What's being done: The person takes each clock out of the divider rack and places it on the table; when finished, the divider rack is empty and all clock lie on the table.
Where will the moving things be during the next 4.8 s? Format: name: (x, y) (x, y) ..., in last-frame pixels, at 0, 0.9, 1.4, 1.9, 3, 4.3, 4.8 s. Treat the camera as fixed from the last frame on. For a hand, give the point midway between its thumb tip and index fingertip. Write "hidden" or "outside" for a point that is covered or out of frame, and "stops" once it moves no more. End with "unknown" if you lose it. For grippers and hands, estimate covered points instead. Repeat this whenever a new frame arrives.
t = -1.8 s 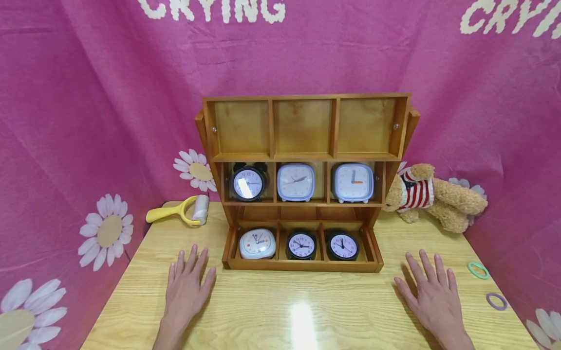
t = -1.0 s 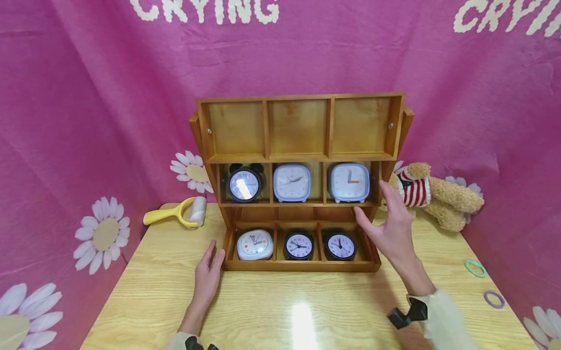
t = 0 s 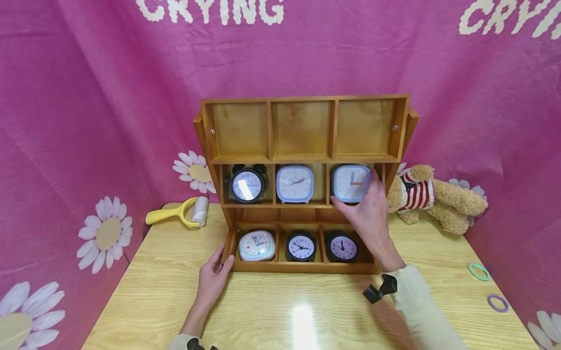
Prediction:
light blue square alarm clock with orange hand: (352, 183) (352, 183) (363, 188) (384, 207) (412, 235) (441, 245) (442, 245)
right hand: (352, 184) (354, 183) (365, 188) (388, 206) (412, 233) (443, 246) (446, 250)

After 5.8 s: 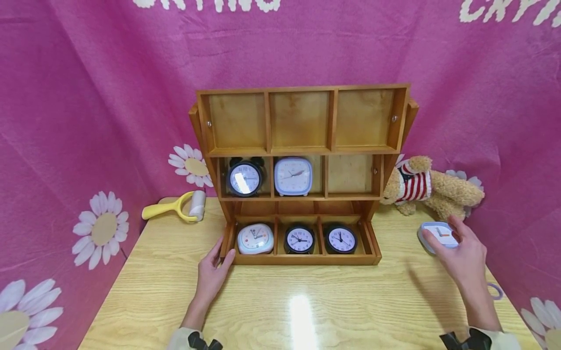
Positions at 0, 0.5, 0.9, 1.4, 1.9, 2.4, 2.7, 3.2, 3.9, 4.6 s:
light blue square alarm clock with thin hands: (294, 176) (294, 176) (294, 176) (294, 176) (294, 176) (294, 176) (292, 176) (294, 177) (296, 178) (330, 199)
right hand: (434, 221) (413, 212) (385, 209) (340, 204) (310, 190) (299, 178) (297, 176) (298, 175) (299, 177) (333, 196)

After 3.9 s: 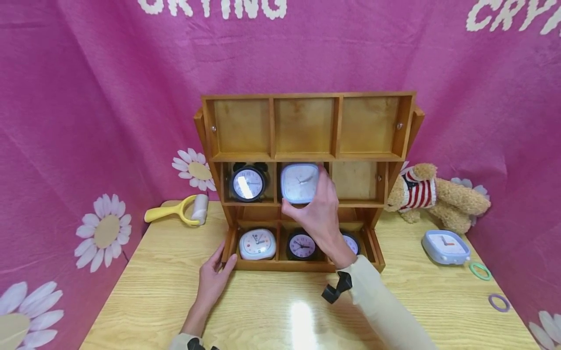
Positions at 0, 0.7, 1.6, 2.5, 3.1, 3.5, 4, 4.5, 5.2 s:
light blue square alarm clock with thin hands: (300, 183) (334, 205) (397, 226) (402, 238) stops
right hand: (303, 182) (336, 202) (394, 222) (401, 235) (399, 236) (400, 234) (407, 233) (404, 228) (383, 224)

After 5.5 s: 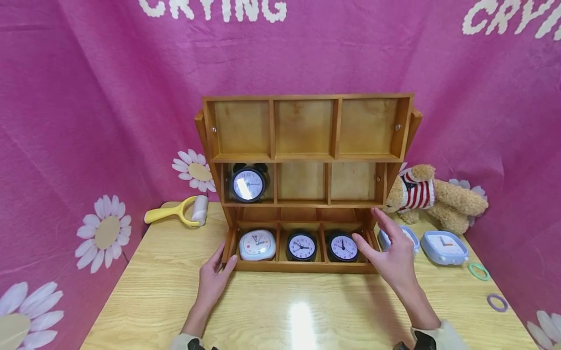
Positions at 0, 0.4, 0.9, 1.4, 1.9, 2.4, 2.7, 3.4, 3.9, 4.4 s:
black twin-bell alarm clock: (248, 184) (248, 184) (248, 184) (248, 184) (248, 184) (247, 184) (248, 185) (247, 185) (254, 193) (272, 207)
right hand: (364, 221) (337, 217) (304, 210) (271, 199) (256, 187) (253, 186) (252, 185) (253, 186) (259, 193) (276, 208)

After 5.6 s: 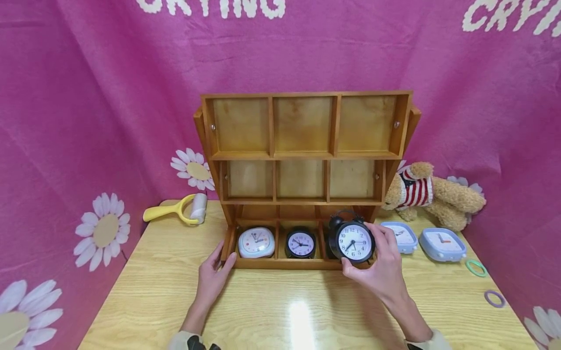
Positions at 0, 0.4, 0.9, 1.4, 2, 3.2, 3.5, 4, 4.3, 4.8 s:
black twin-bell alarm clock: (353, 241) (384, 259) (427, 275) (445, 284) (449, 287) stops
right hand: (354, 239) (385, 256) (426, 272) (443, 281) (449, 285) (433, 263) (399, 260) (374, 252) stops

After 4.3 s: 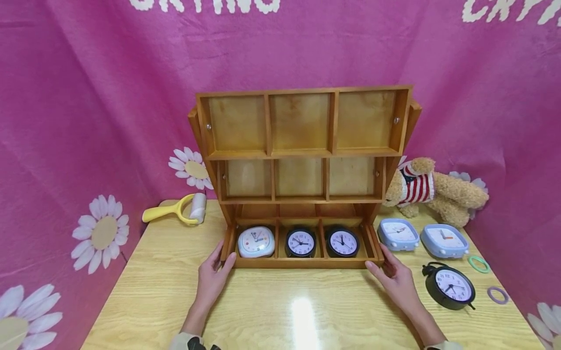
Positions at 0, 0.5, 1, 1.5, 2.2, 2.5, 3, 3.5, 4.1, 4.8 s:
left hand: (235, 243) (235, 242) (235, 236) (254, 237) (261, 244) (262, 244) (265, 242) (264, 240) (264, 236) (254, 246)

